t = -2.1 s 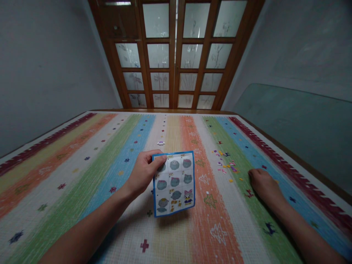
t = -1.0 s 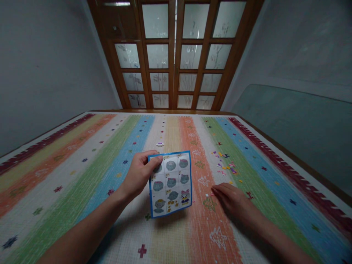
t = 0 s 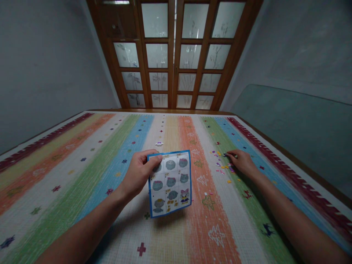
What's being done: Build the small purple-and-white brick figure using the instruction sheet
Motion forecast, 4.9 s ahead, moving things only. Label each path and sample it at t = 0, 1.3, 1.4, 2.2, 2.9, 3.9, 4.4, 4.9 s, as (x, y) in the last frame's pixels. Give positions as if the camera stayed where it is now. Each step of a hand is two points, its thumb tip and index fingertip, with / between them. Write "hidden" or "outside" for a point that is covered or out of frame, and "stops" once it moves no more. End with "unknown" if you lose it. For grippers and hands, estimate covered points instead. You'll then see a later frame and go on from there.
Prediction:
right hand: (227, 156)/(224, 157) (230, 165)/(230, 167) (227, 168)/(226, 170) (235, 179)/(236, 180) (210, 165)/(208, 156) (196, 198)/(193, 202) (193, 195)/(185, 196) (189, 199)/(185, 203)

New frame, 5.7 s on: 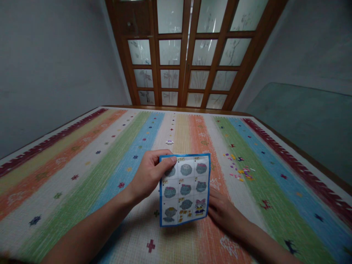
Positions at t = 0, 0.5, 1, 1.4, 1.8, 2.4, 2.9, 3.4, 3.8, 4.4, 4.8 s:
blue-bordered instruction sheet: (185, 190) (185, 189) (185, 189) (185, 189) (185, 189) (185, 189) (184, 189) (184, 190) (183, 188) (179, 182) (179, 182)
left hand: (178, 158)/(172, 171) (177, 159)/(172, 171) (177, 158)/(172, 171) (177, 159)/(173, 171) (177, 158)/(172, 171) (177, 159)/(172, 171) (178, 158)/(172, 171) (177, 159)/(172, 171) (177, 157)/(170, 168) (173, 154)/(169, 164) (173, 154)/(169, 162)
right hand: (201, 203)/(194, 204) (202, 202)/(197, 205) (201, 203)/(197, 206) (202, 203)/(197, 206) (202, 203)/(197, 206) (201, 204)/(196, 205) (201, 203)/(195, 205) (201, 203)/(195, 205) (226, 169)/(222, 169) (233, 158)/(231, 161) (233, 164)/(232, 167)

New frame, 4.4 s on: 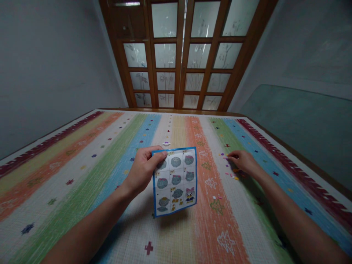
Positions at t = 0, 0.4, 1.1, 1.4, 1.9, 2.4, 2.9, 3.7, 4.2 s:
blue-bordered instruction sheet: (175, 181) (175, 180) (175, 181) (176, 182) (176, 182) (176, 183) (178, 184) (178, 189) (178, 188)
left hand: (169, 154)/(164, 164) (169, 154)/(165, 162) (169, 154)/(165, 163) (169, 154)/(165, 164) (170, 155)/(166, 164) (171, 155)/(166, 164) (172, 156)/(167, 167) (172, 158)/(166, 171) (171, 159)/(166, 170)
right hand: (228, 157)/(226, 160) (228, 163)/(227, 165) (230, 163)/(225, 164) (236, 163)/(232, 164) (230, 163)/(227, 164) (234, 173)/(230, 175) (194, 201)/(190, 205) (196, 203)/(188, 203) (208, 192)/(202, 192)

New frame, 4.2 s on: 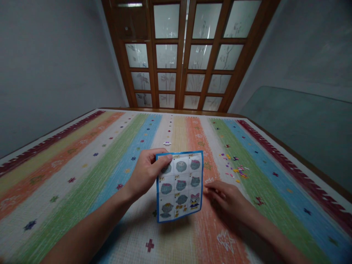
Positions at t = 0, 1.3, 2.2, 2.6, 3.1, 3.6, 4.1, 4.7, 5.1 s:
right hand: (209, 191)/(203, 191) (211, 199)/(210, 203) (249, 166)/(247, 167) (247, 169)/(244, 170) (247, 170)/(246, 172) (230, 175)/(231, 179) (229, 174)/(227, 176) (219, 193)/(216, 197) (217, 196)/(215, 202)

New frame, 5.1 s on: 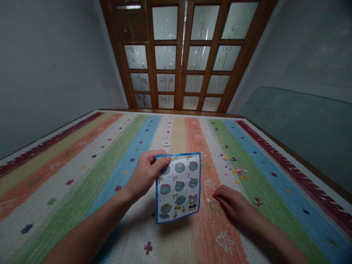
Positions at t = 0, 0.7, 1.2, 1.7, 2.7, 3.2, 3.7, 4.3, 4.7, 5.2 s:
blue-bordered instruction sheet: (178, 188) (178, 186) (178, 186) (176, 183) (171, 175) (168, 173) (171, 178) (171, 180) stops
tiny white brick: (208, 200) (208, 200) (208, 200) (208, 200) (206, 191) hidden hidden hidden (201, 190) (201, 191)
left hand: (171, 159)/(167, 170) (171, 157)/(166, 169) (171, 158)/(166, 169) (169, 155)/(165, 165) (165, 151)/(161, 160) (162, 148)/(158, 157) (165, 151)/(160, 162) (164, 153)/(160, 164) stops
right hand: (216, 197)/(214, 203) (217, 199)/(215, 205) (216, 200)/(216, 207) (214, 197)/(213, 203) (207, 191)/(207, 195) (193, 169)/(191, 172) (193, 170)/(191, 172) (195, 170)/(190, 171) (203, 190)/(201, 193) (204, 192)/(201, 194)

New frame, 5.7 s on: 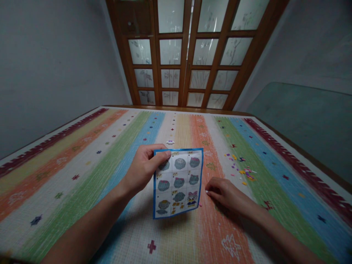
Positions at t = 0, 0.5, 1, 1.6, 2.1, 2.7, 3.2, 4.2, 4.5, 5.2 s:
blue-bordered instruction sheet: (178, 183) (177, 180) (171, 172) (171, 172) (173, 174) (175, 178) stops
tiny white brick: (207, 191) (205, 176) hidden hidden (205, 188) stops
left hand: (172, 153)/(166, 165) (169, 151)/(164, 164) (164, 146)/(160, 155) (164, 146)/(160, 156) (166, 147)/(161, 157) (169, 150)/(164, 161) stops
right hand: (209, 192)/(207, 195) (207, 177)/(205, 179) (198, 170)/(195, 173) (198, 170)/(195, 172) (207, 188)/(204, 190) (200, 203)/(197, 209) (200, 201)/(197, 208) (203, 199)/(201, 205) (203, 200)/(200, 205) (202, 204)/(198, 209)

